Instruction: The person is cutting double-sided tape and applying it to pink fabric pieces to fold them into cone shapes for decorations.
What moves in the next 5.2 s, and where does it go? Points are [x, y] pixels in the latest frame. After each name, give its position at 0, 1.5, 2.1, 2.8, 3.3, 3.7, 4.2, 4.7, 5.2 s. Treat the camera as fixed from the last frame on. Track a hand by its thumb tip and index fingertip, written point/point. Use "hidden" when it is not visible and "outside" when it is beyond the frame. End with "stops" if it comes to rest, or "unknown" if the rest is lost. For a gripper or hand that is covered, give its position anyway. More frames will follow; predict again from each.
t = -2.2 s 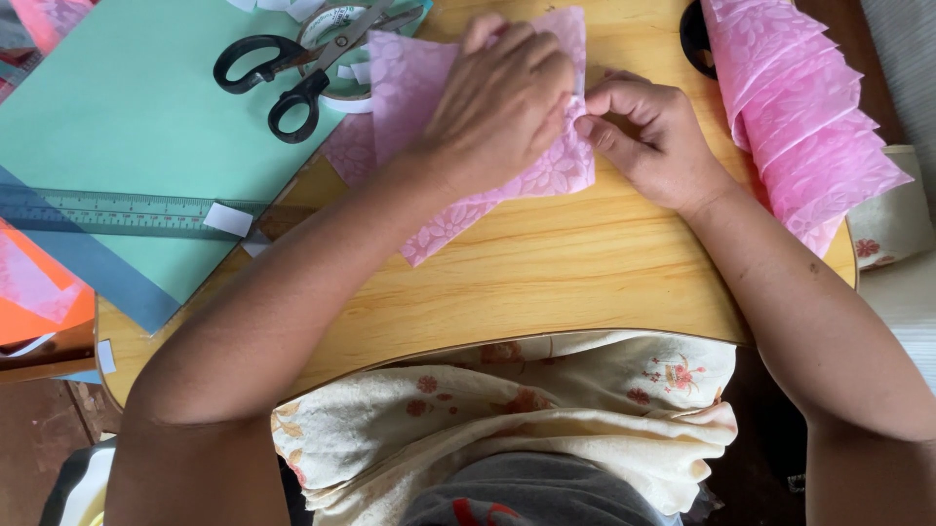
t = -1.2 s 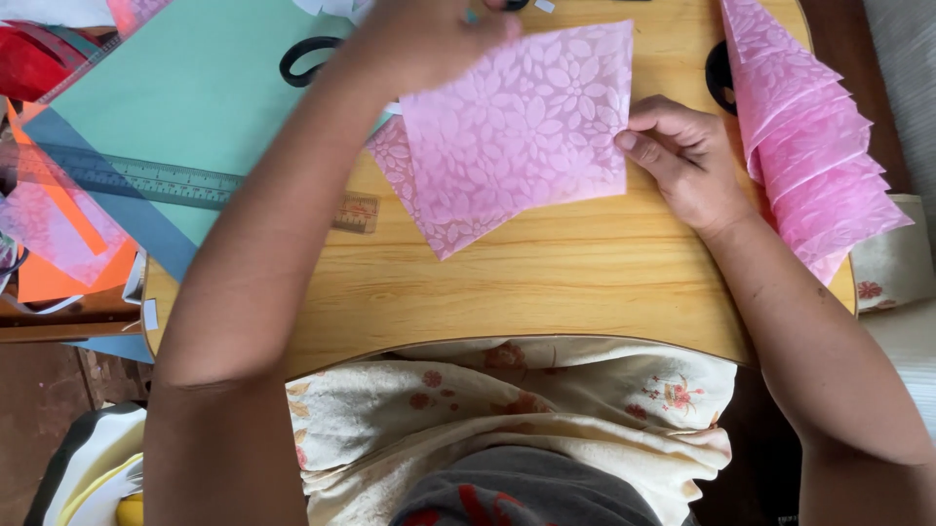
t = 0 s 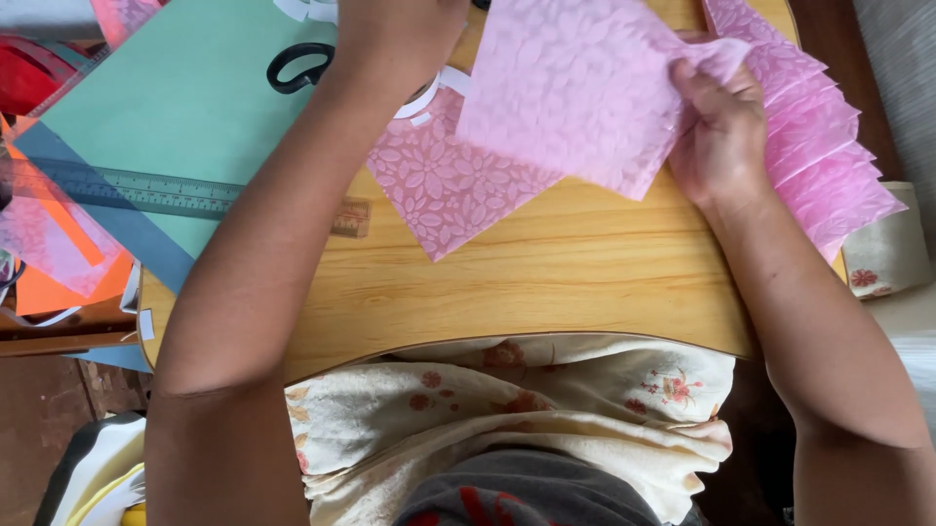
pink floral fabric sheet: [578, 85] [536, 105] [540, 93] [557, 96] [561, 94] [559, 112] stops
left hand: outside/[498, 19] [524, 90]/[522, 93] [513, 89]/[499, 112] [506, 76]/[512, 85] [519, 85]/[528, 88] [519, 70]/[528, 80] [521, 85]/[525, 68] [519, 85]/[528, 62] [513, 74]/[529, 80]
right hand: [676, 68]/[674, 51] [623, 111]/[633, 75] [646, 92]/[647, 87] [654, 95]/[657, 77] [662, 78]/[656, 89] [632, 132]/[619, 112] [637, 131]/[621, 100] [643, 132]/[624, 93] [640, 118]/[625, 100]

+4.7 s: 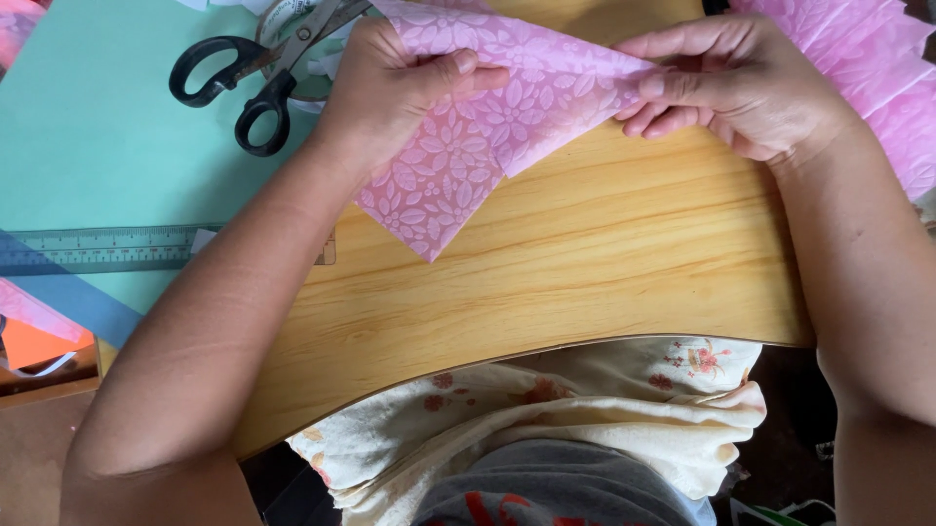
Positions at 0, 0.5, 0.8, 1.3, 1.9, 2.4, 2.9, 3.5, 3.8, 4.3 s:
pink floral fabric sheet: [529, 80] [538, 78] [526, 99] [499, 88] [501, 75] [499, 77] [494, 81] [492, 93] [491, 96] [490, 103]
left hand: [486, 63]/[493, 30] [475, 53]/[497, 54] [463, 33]/[477, 33] [433, 77]/[443, 87] [436, 88]/[444, 83] [447, 92]/[456, 78] [443, 92]/[461, 71] [432, 133]/[473, 112] [428, 139]/[440, 136] [423, 155]/[425, 161]
right hand: [647, 96]/[619, 48] [642, 79]/[620, 55] [621, 106]/[593, 85] [603, 69]/[586, 39] [611, 67]/[590, 34] [615, 66]/[587, 30] [615, 59]/[591, 34] [634, 44]/[596, 30] [634, 48]/[596, 29] [641, 52]/[601, 37]

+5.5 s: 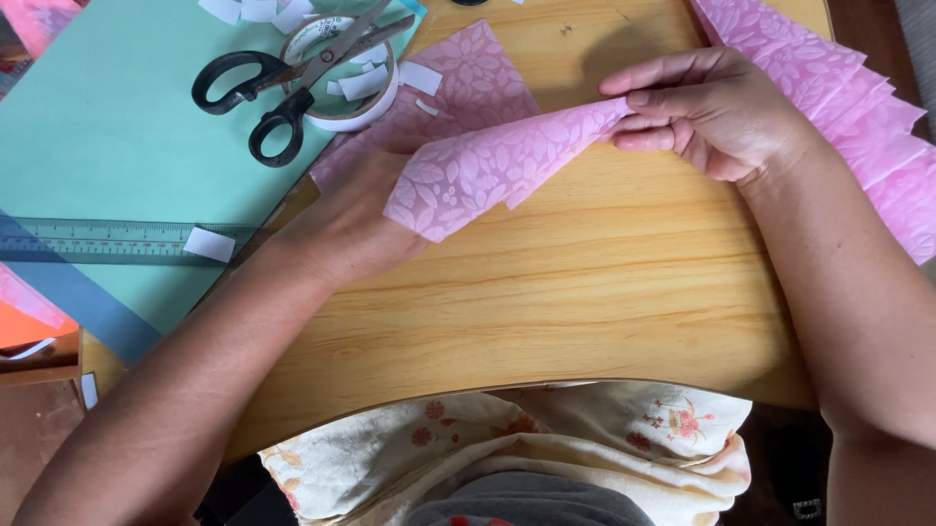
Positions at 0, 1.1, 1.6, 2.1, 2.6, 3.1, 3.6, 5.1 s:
pink floral fabric sheet: [500, 164] [512, 169] [512, 164] [516, 166] [509, 122] [511, 62] [536, 84] [532, 125]
left hand: [465, 189]/[490, 154] [440, 194]/[459, 216] [443, 189]/[462, 210] [447, 192]/[485, 197] [468, 168]/[479, 165] [482, 178]/[513, 140] [500, 198]/[444, 101] [503, 216]/[477, 185]
right hand: [629, 110]/[607, 84] [652, 83]/[629, 85] [598, 181]/[590, 114] [568, 270]/[552, 139] [639, 68]/outside outside [472, 16]/[489, 9] outside

